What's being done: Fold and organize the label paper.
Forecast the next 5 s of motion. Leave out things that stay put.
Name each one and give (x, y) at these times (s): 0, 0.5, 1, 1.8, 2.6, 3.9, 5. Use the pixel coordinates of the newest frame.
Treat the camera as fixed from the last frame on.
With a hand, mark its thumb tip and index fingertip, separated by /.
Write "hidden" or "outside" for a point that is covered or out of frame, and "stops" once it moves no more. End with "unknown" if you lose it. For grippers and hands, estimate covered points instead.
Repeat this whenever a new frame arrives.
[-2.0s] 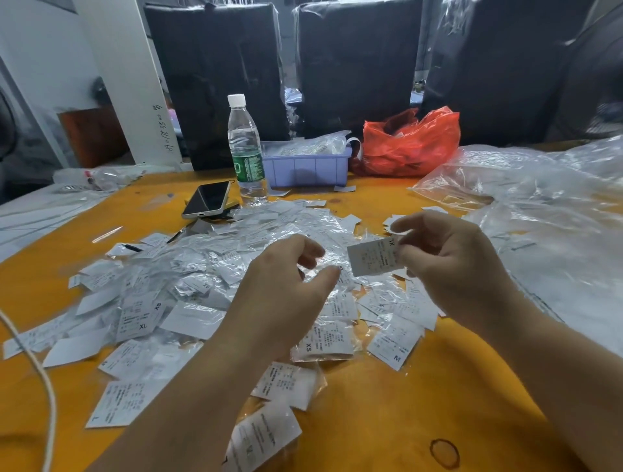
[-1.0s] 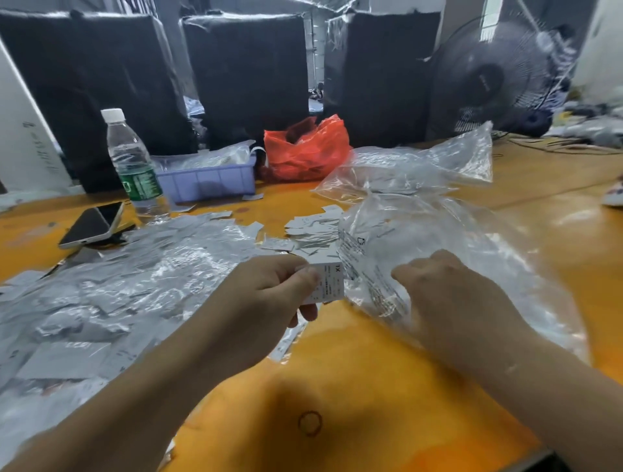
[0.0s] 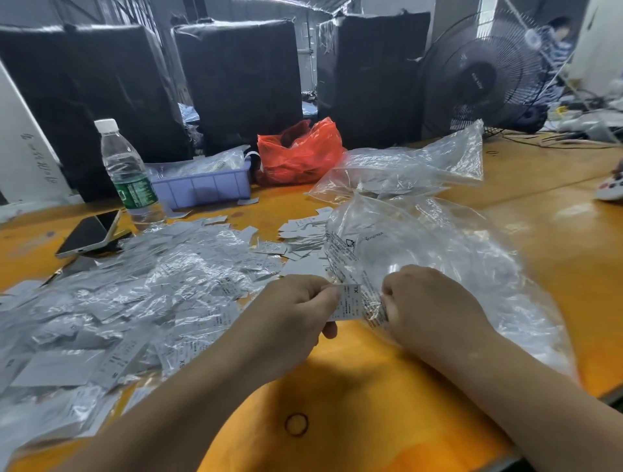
white XL label paper: (342, 302) (265, 271) (192, 273) (195, 298) hidden hidden hidden
small transparent plastic bag: hidden (324, 260) (220, 266) (240, 288) (223, 267) (216, 279) (226, 286)
left hand: (335, 283)/(343, 321) (253, 257)/(272, 277) (194, 269)/(197, 238) (228, 284)/(224, 303) (217, 284)/(225, 293) (218, 267)/(217, 289) (224, 280)/(228, 289)
right hand: (387, 291)/(389, 303) (319, 259)/(326, 258) (216, 291)/(220, 287) (210, 312)/(218, 302) (218, 289)/(223, 292) (216, 286)/(233, 295) (222, 288)/(218, 284)

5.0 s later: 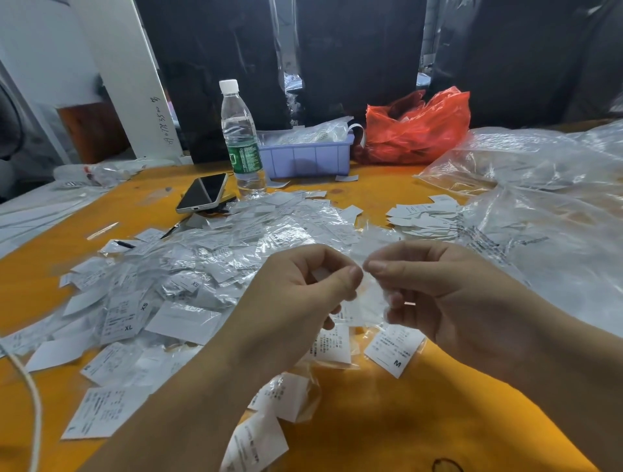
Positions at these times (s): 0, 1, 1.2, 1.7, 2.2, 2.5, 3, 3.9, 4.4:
white XL label paper: hidden (331, 247) (341, 255) (337, 257) (349, 269) (345, 266) (340, 256) (351, 279) (365, 271)
small transparent plastic bag: (368, 277) (383, 258) (383, 260) (384, 260) (378, 268) (379, 265) (382, 263) (374, 281) (363, 272)
left hand: (362, 269)/(367, 281) (329, 249)/(351, 253) (340, 256)/(358, 262) (339, 257)/(356, 261) (354, 269)/(368, 281) (348, 266)/(365, 268) (341, 263)/(358, 275) (365, 280)/(361, 281) (330, 259)/(339, 268)
right hand: (372, 282)/(360, 274) (376, 274)/(396, 292) (374, 282)/(387, 298) (373, 281)/(380, 294) (369, 285)/(373, 297) (370, 279)/(372, 292) (373, 275)/(383, 300) (367, 291)/(376, 299) (367, 289)/(360, 290)

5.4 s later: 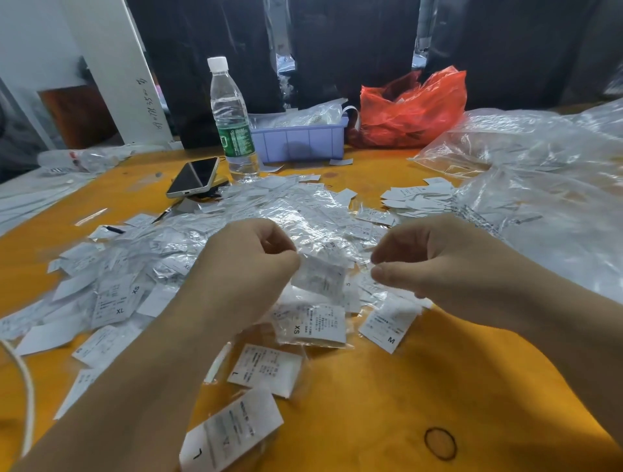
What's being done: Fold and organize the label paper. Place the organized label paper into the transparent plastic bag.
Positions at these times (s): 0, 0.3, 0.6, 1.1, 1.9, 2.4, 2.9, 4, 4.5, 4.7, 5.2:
white XL label paper: (320, 277) (343, 297) stops
small transparent plastic bag: (322, 277) (344, 298) stops
white M label paper: hidden (407, 250) (407, 250) (408, 262) (348, 266) (424, 277) (582, 273) (519, 237) (512, 232) (497, 230) (347, 203)
small transparent plastic bag: hidden hidden hidden hidden hidden hidden hidden hidden (532, 229) (529, 226) (424, 213)
left hand: (295, 254)/(300, 258) (280, 248)/(282, 238) (327, 269)/(335, 272) (352, 286)/(347, 283) (366, 250)/(353, 270) (408, 269)/(417, 270) (513, 257)/(535, 269) (461, 238)/(492, 244) (448, 227)/(489, 241) (435, 225)/(480, 229) (329, 200)/(347, 199)
right hand: (367, 268)/(366, 267) (395, 253)/(394, 235) (410, 261)/(403, 240) (397, 251)/(397, 238) (368, 274)/(363, 255) (538, 275)/(516, 278) (596, 321)/(559, 308) (549, 268)/(522, 250) (550, 232)/(543, 247) (536, 229)/(554, 246) (427, 215)/(452, 204)

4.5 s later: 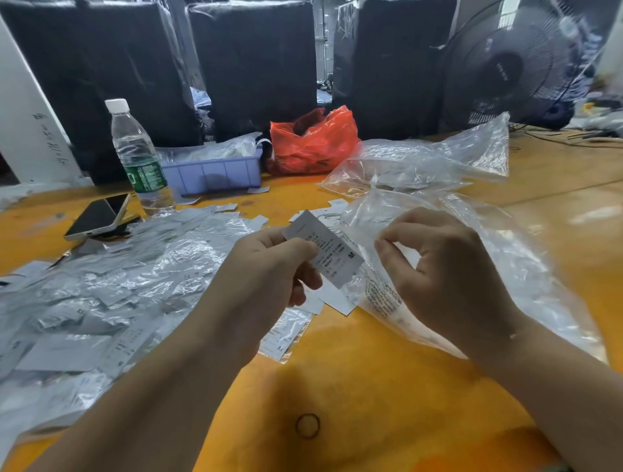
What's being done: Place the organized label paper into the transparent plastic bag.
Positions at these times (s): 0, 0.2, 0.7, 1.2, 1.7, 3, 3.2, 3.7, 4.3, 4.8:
white M label paper: (323, 248) (312, 249) (219, 238) hidden hidden (210, 294) (210, 295) (208, 294) (203, 298) (213, 266)
small transparent plastic bag: (373, 240) (367, 239) (278, 238) (242, 274) (244, 274) (229, 276) (232, 279) (233, 259) (218, 294) (251, 240)
left hand: (309, 246)/(333, 254) (298, 245)/(323, 245) (210, 233)/(225, 230) (221, 236)/(243, 265) (229, 257)/(230, 272) (219, 268)/(230, 281) (222, 267)/(229, 282) (217, 266)/(227, 279) (215, 276)/(221, 288) (219, 267)/(216, 234)
right hand: (383, 242)/(382, 253) (372, 241)/(384, 252) (279, 239)/(300, 228) (233, 277)/(216, 263) (250, 282)/(226, 259) (235, 291)/(235, 298) (234, 293)/(236, 297) (244, 249)/(257, 271) (219, 304)/(231, 313) (252, 255)/(257, 256)

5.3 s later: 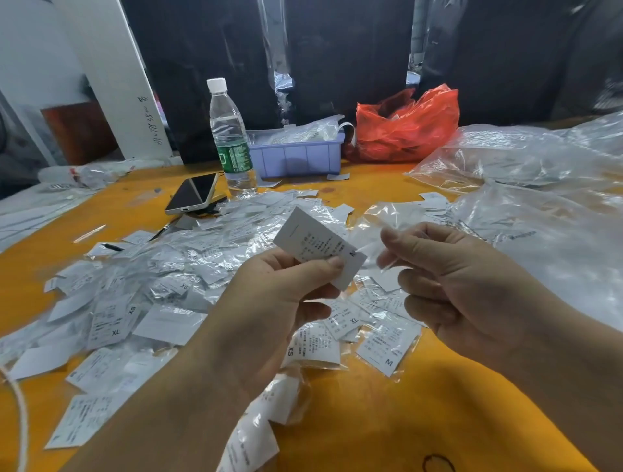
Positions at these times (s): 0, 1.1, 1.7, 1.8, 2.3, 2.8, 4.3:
white M label paper: (319, 248) (331, 253) (323, 246) (322, 246) (323, 246) (323, 250) (363, 246)
small transparent plastic bag: (383, 232) (407, 217) (395, 232) (394, 234) (399, 242) (399, 245) (374, 246)
left hand: (344, 272)/(346, 261) (363, 266)/(356, 239) (353, 258)/(353, 239) (353, 258)/(350, 239) (350, 259)/(354, 239) (349, 267)/(353, 247) (329, 250)/(347, 256)
right hand: (385, 238)/(389, 253) (397, 224)/(420, 244) (368, 264)/(377, 244) (364, 265)/(359, 245) (374, 240)/(369, 255) (388, 236)/(370, 256) (369, 250)/(367, 264)

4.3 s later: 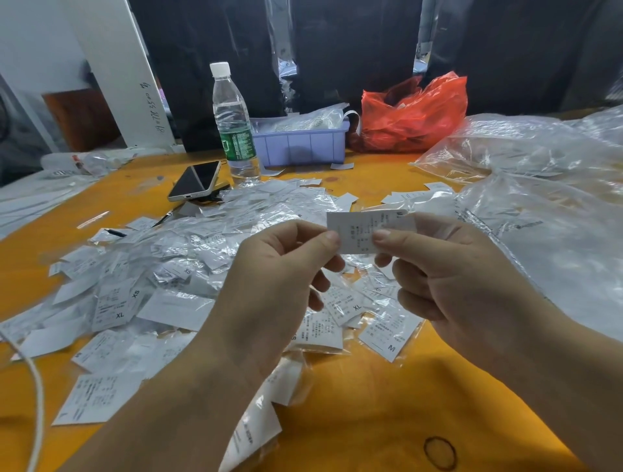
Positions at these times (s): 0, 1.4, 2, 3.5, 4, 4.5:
white M label paper: (368, 232) (334, 258) hidden (344, 323) stops
small transparent plastic bag: (380, 232) (337, 258) hidden (344, 322) stops
white XL label paper: hidden hidden (391, 269) (341, 268) (347, 297) (337, 288)
small transparent plastic bag: hidden hidden hidden (402, 255) (386, 253) (370, 246)
left hand: (333, 235)/(352, 241) (320, 257)/(321, 263) (316, 262)/(313, 266) (345, 257)/(351, 257) (366, 256)/(370, 282) (350, 250)/(353, 272)
right hand: (374, 235)/(372, 249) (367, 313)/(352, 284) (389, 277)/(389, 256) (392, 227)/(357, 237) (366, 273)/(358, 224) (369, 257)/(357, 252)

